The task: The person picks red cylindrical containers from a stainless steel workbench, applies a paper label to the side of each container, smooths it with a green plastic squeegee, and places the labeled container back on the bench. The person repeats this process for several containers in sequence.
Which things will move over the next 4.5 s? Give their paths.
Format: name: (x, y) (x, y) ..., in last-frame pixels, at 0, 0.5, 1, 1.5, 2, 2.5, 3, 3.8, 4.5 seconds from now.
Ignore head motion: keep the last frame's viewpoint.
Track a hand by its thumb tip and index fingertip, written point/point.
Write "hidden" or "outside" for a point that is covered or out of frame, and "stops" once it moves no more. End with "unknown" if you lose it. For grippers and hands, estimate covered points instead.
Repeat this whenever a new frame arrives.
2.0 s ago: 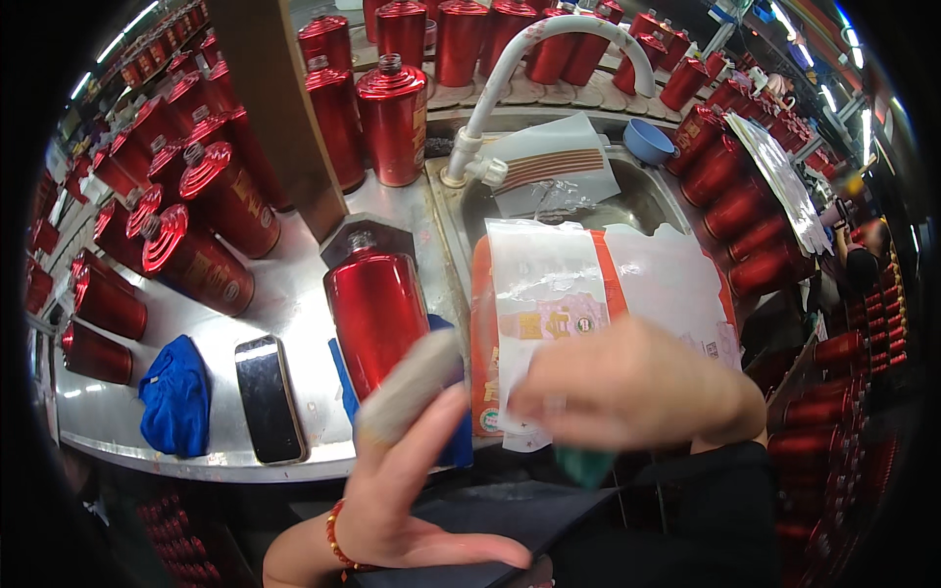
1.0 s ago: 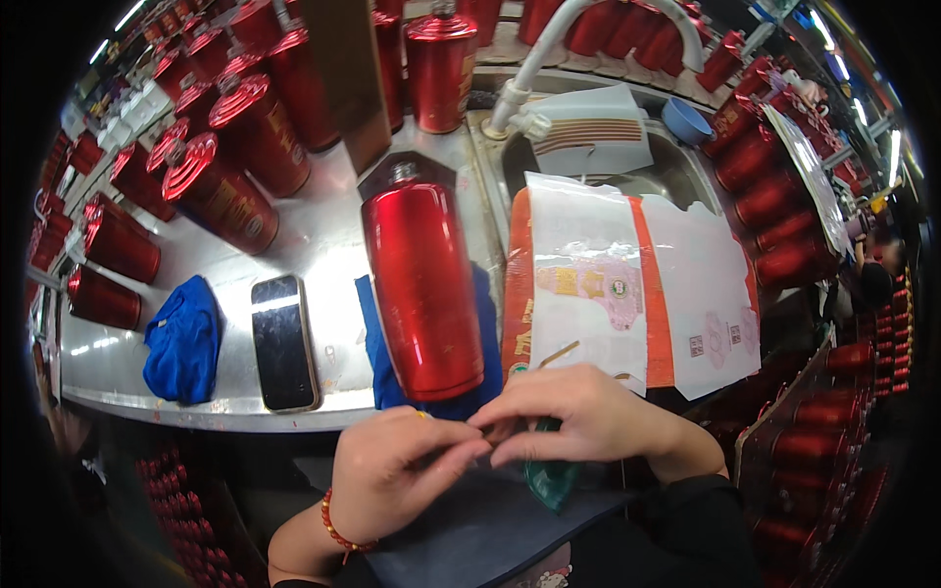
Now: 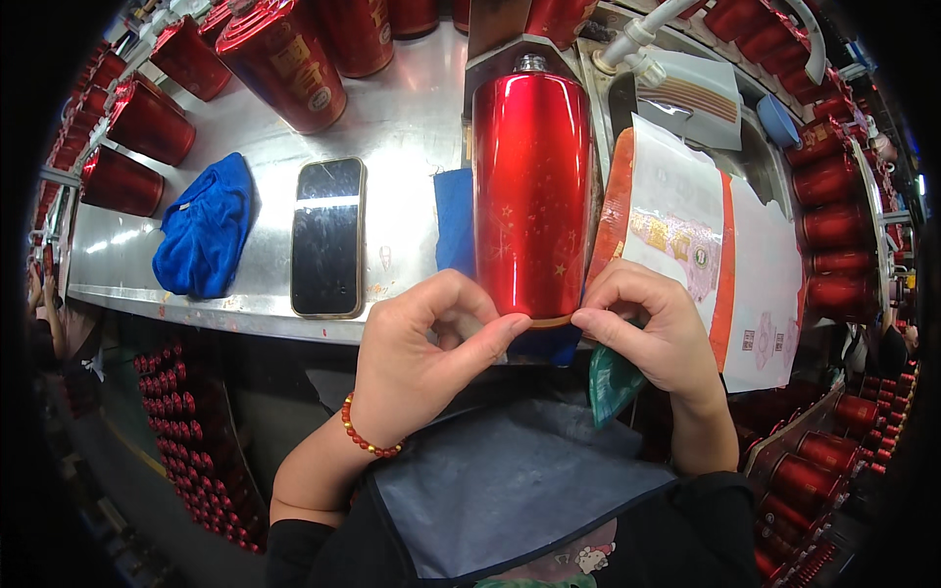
thin gold label strip: (550, 322) (535, 322) (551, 322) (555, 324) (538, 325) (531, 327) (555, 326) (530, 329) hidden
green plastic squeegee: (613, 382) (613, 379) (618, 378) (613, 381) (610, 380) (618, 378) (642, 392) (612, 376) (610, 379)
left hand: (515, 326)/(487, 327) (484, 319)/(469, 319) (520, 321)/(467, 224) (519, 374)/(527, 358) (515, 308)/(513, 230) (517, 332)/(465, 214) (525, 322)/(464, 207) (520, 328)/(473, 207) (527, 355)/(570, 341)
right hand: (581, 319)/(588, 322) (580, 318)/(589, 320) (577, 315)/(590, 319) (572, 320)/(587, 322) (570, 322)/(589, 324) (581, 325)/(596, 329) (609, 330)/(618, 336) (576, 321)/(591, 323) (571, 323)/(585, 324)

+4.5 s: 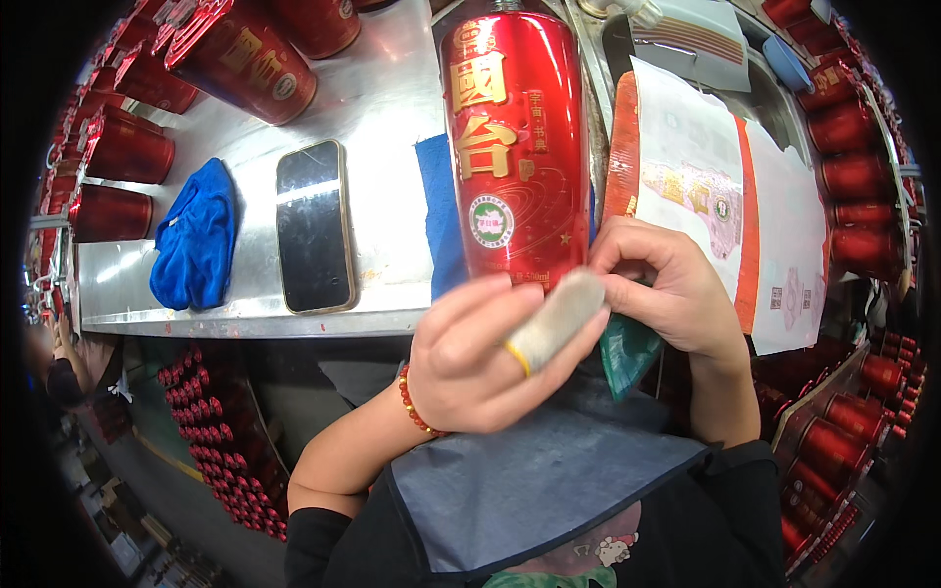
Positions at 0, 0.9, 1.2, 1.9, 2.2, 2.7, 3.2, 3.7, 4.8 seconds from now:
thin gold label strip: hidden (575, 295) (560, 299) (532, 301) (547, 300) (537, 304) (546, 302) (547, 304) (517, 303)
left hand: (538, 330)/(582, 315) (528, 346)/(557, 341) (531, 288)/(563, 223) (511, 304)/(470, 201) (537, 284)/(528, 189) (506, 302)/(439, 178) (517, 296)/(447, 172) (520, 299)/(445, 173) (517, 352)/(540, 343)
right hand: (583, 293)/(599, 292) (587, 288)/(603, 293) (590, 288)/(603, 293) (585, 294)/(599, 298) (584, 294)/(598, 291) (580, 294)/(574, 206) unknown

